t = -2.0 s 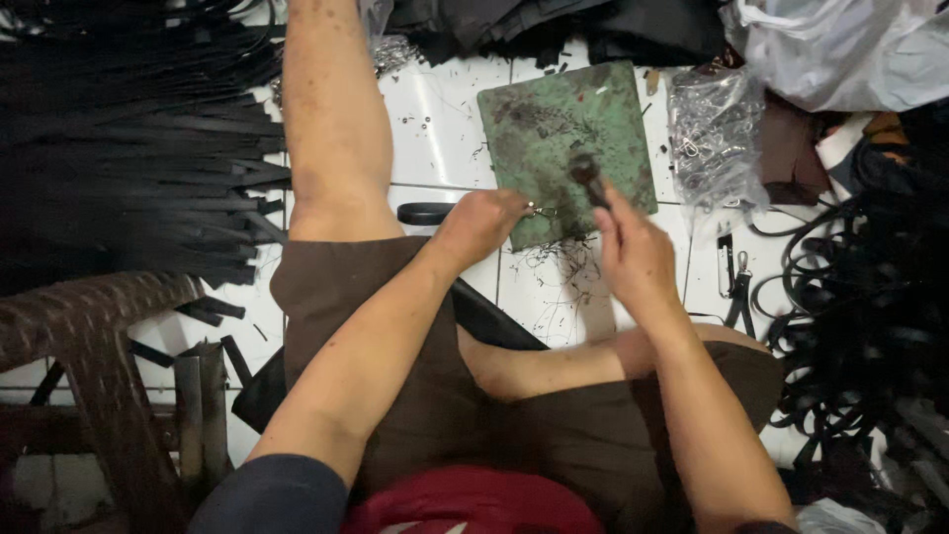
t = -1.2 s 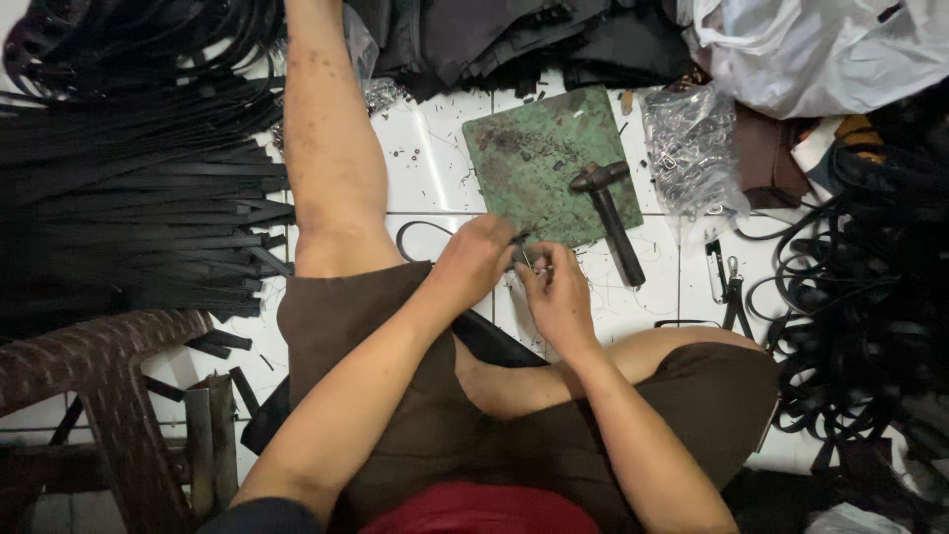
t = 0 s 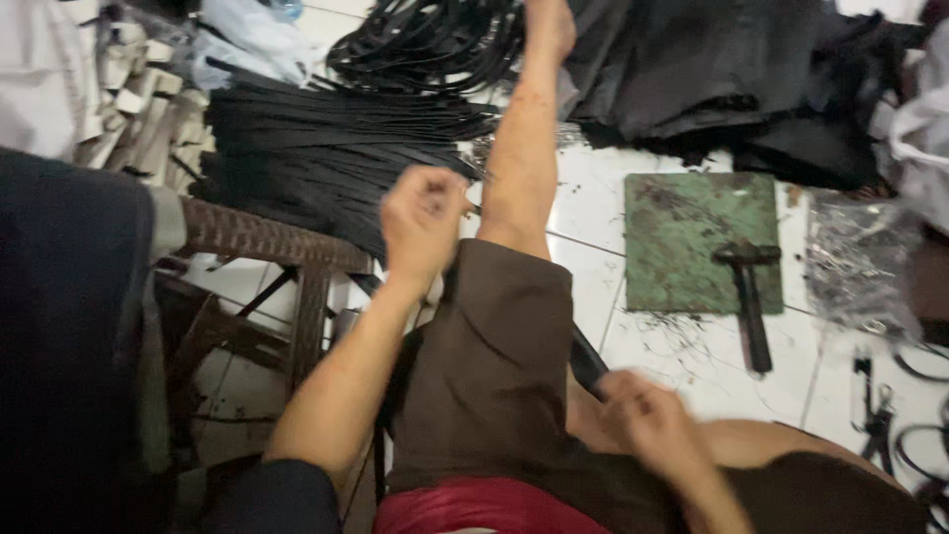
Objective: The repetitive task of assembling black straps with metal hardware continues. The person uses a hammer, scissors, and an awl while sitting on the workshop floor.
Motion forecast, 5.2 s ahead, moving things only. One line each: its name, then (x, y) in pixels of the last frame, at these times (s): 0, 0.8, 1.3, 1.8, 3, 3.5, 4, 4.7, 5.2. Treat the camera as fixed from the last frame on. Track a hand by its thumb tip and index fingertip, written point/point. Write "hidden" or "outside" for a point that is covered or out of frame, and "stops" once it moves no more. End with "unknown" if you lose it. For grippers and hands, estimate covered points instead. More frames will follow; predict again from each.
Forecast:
orange-handled scissors: hidden hidden hidden hidden hidden hidden outside (711, 424) (701, 447)
thin metal awl: (678, 361) (702, 343) (712, 341) (685, 346) stops
black strap with clasp: (445, 200) (379, 35) hidden hidden hidden hidden hidden hidden hidden
black strap: hidden hidden hidden hidden (557, 240) (504, 299) (487, 304) (497, 315) (514, 328)
left hand: (456, 183)/(456, 186) (367, 32)/(366, 43) (404, 291)/(503, 319) (386, 191)/(400, 208) (547, 248)/(549, 241) (639, 287)/(631, 305) (628, 314)/(635, 330) (646, 327)/(642, 346) (669, 350)/(685, 326)
right hand: (619, 394)/(599, 394) (700, 363)/(706, 375) (705, 358)/(717, 370) (685, 363)/(703, 369) (905, 438)/(909, 456) outside outside (696, 464)/(728, 408) (719, 499)/(659, 435)

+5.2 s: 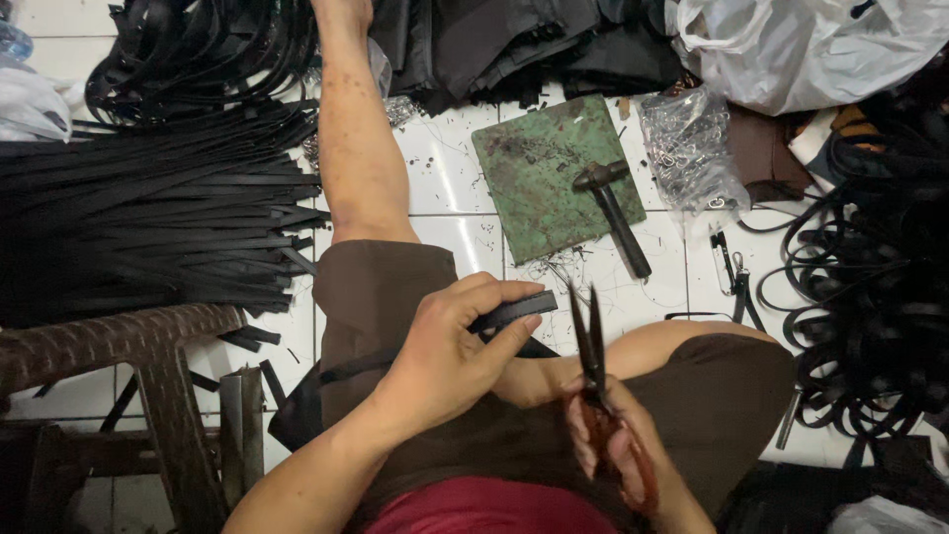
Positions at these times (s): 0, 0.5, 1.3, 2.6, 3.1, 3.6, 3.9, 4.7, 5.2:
orange-handled scissors: (598, 392) (580, 403) (603, 385) (744, 323) (777, 330) (764, 319) stops
black strap: (378, 359) (380, 357) (375, 358) (483, 292) (404, 177) (388, 258) (388, 258) (391, 266) (395, 268)
metal swivel clasp: hidden hidden hidden hidden hidden hidden (736, 216) (557, 244) (550, 253)
left hand: (535, 321)/(543, 291) (537, 330)/(544, 299) (529, 328)/(538, 300) (507, 299)/(517, 278) (418, 181)/(428, 180) (493, 235)/(498, 231) (503, 239)/(508, 235) (522, 259)/(530, 255) (524, 265)/(532, 258)
right hand: (622, 437)/(564, 391) (598, 447)/(546, 401) (574, 416)/(597, 363) (715, 347)/(748, 320) (782, 343)/(789, 326) (718, 210)/(718, 211) (732, 225)/(732, 218) (549, 247)/(555, 232) (548, 250)/(549, 242)

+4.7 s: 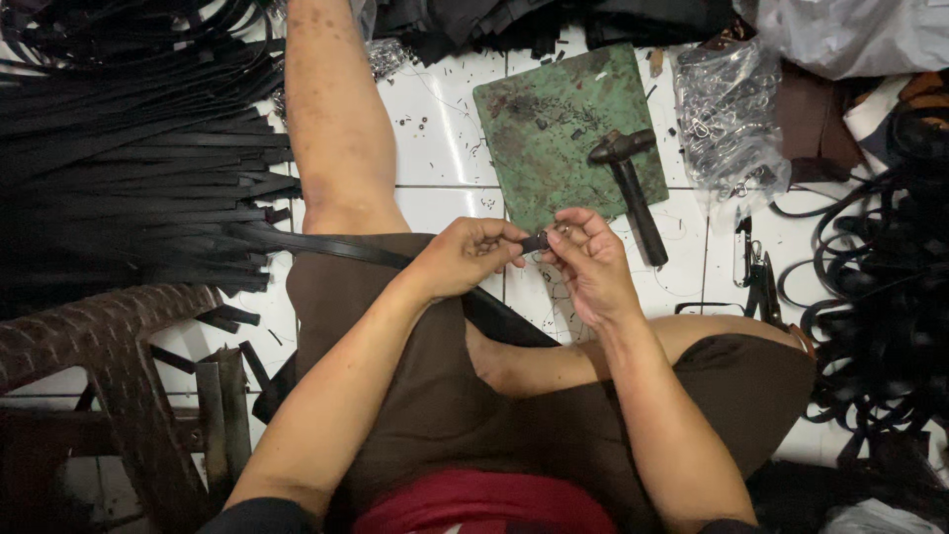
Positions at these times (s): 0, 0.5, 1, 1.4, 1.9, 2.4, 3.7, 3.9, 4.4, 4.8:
black strap: (371, 254) (376, 255) (374, 253) (369, 254) (374, 253) (372, 247) (525, 188) (419, 220) stops
metal swivel clasp: (560, 233) (552, 239) (538, 251) (534, 247) (538, 246) (545, 242) (539, 203) stops
left hand: (519, 250)/(529, 246) (521, 257)/(531, 248) (518, 251)/(522, 241) (515, 243)/(520, 244) (517, 253)/(520, 247) (516, 248)/(522, 246) (515, 194)/(514, 193) (494, 202)/(500, 197) (504, 201)/(510, 196) (509, 200)/(515, 196)
right hand: (551, 237)/(559, 218) (550, 236)/(551, 227) (536, 244)/(527, 235) (523, 247)/(526, 248) (539, 245)/(536, 252) (537, 246)/(534, 248) (526, 202)/(534, 202) (525, 203)/(538, 202) (527, 202)/(533, 204) (533, 202)/(532, 204)

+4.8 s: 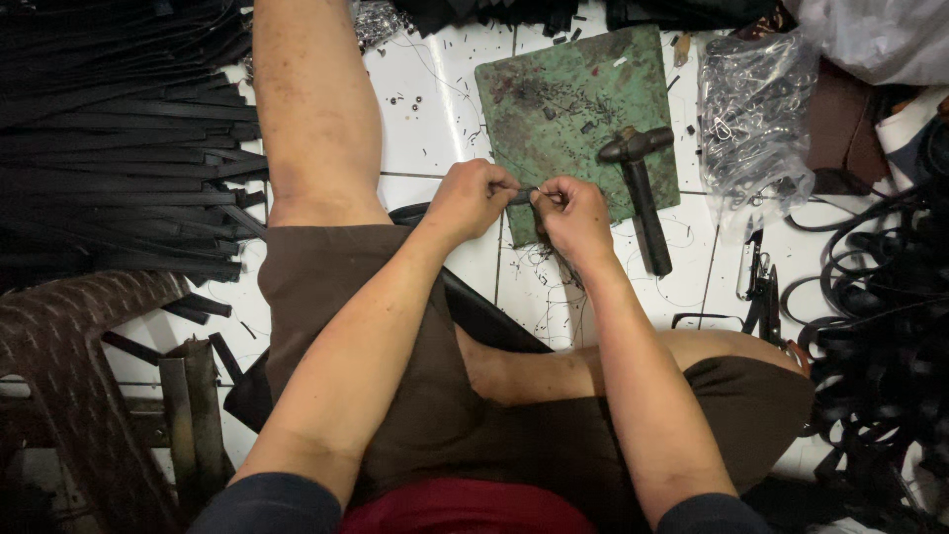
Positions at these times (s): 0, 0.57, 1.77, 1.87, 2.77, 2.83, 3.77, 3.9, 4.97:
thin metal awl: hidden hidden hidden hidden (598, 230) (597, 218) (569, 188) (564, 189) (543, 192)
left hand: (510, 193)/(516, 189) (513, 198)/(517, 190) (518, 207)/(519, 209) (518, 206)/(518, 209) (522, 208)/(524, 207) (522, 207)/(525, 207) (524, 206)/(520, 209) (524, 207)/(521, 210) (522, 199)/(534, 171)
right hand: (536, 197)/(535, 198) (532, 200)/(536, 199) (532, 199)/(530, 195) (533, 200)/(532, 197) (602, 233)/(593, 224) (610, 210)/(602, 201) (557, 193)/(554, 187) (553, 191)/(548, 186) (529, 199)/(527, 193)

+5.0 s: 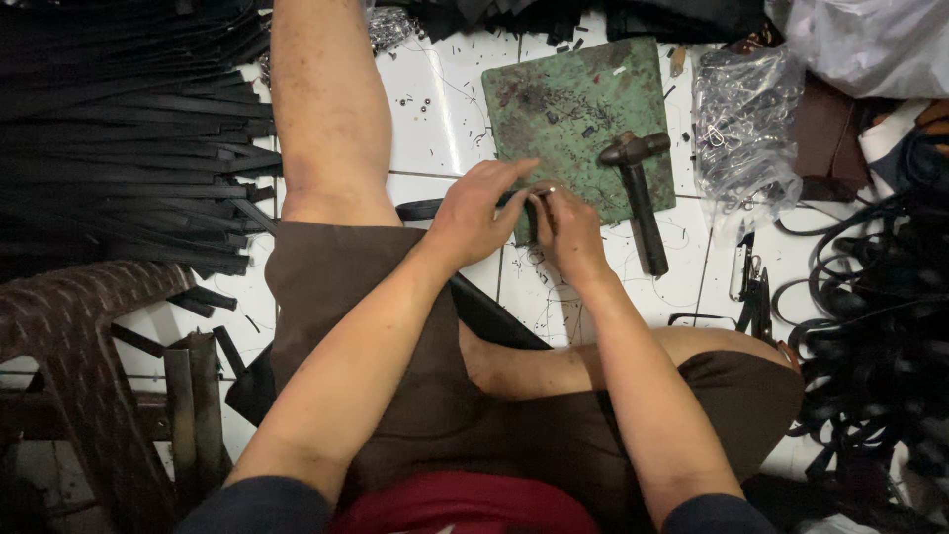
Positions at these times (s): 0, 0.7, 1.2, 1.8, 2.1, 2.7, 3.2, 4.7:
hammer: (639, 194) (640, 180) (567, 212) (638, 168) (652, 184) stops
thin metal awl: (544, 191) (538, 192) (537, 193) (536, 195) (534, 219) (553, 274) (567, 249) (594, 265)
black strap: (424, 209) (429, 209) (432, 211) (430, 212) (435, 195) (546, 271) (503, 317) hidden
metal swivel clasp: hidden (547, 194) (548, 195) (549, 196) (550, 195) (559, 236) (580, 324) hidden
left hand: (525, 196)/(536, 169) (534, 199)/(542, 197) (527, 205)/(530, 205) (526, 200)/(530, 191) (526, 204)/(521, 193) (545, 261)/(541, 257) (529, 352)/(522, 336) outside
right hand: (530, 197)/(528, 192) (631, 193)/(648, 185) (582, 238)/(575, 198) (640, 188)/(651, 161) (588, 211)/(588, 201) (551, 313)/(537, 310) (577, 261)/(580, 256) (533, 302)/(526, 298)

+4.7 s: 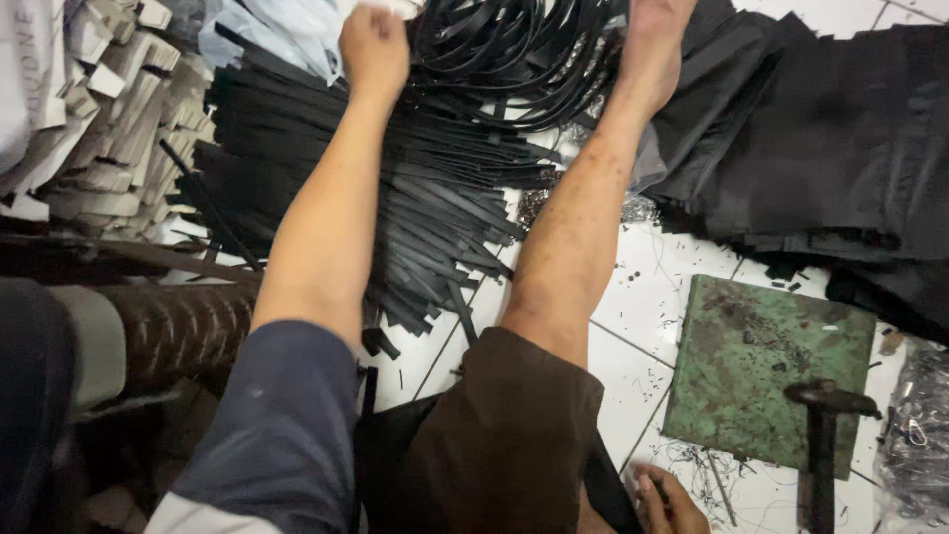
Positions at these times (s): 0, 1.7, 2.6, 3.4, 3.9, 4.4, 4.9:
black strap: hidden (716, 481) (617, 496) (620, 485) (603, 476) (600, 457) (639, 433)
left hand: (394, 21)/(395, 29) (773, 303)/(799, 276) outside outside outside (797, 529)/(777, 530) (774, 480)/(773, 480)
right hand: (645, 481)/(635, 470) outside outside outside outside outside outside

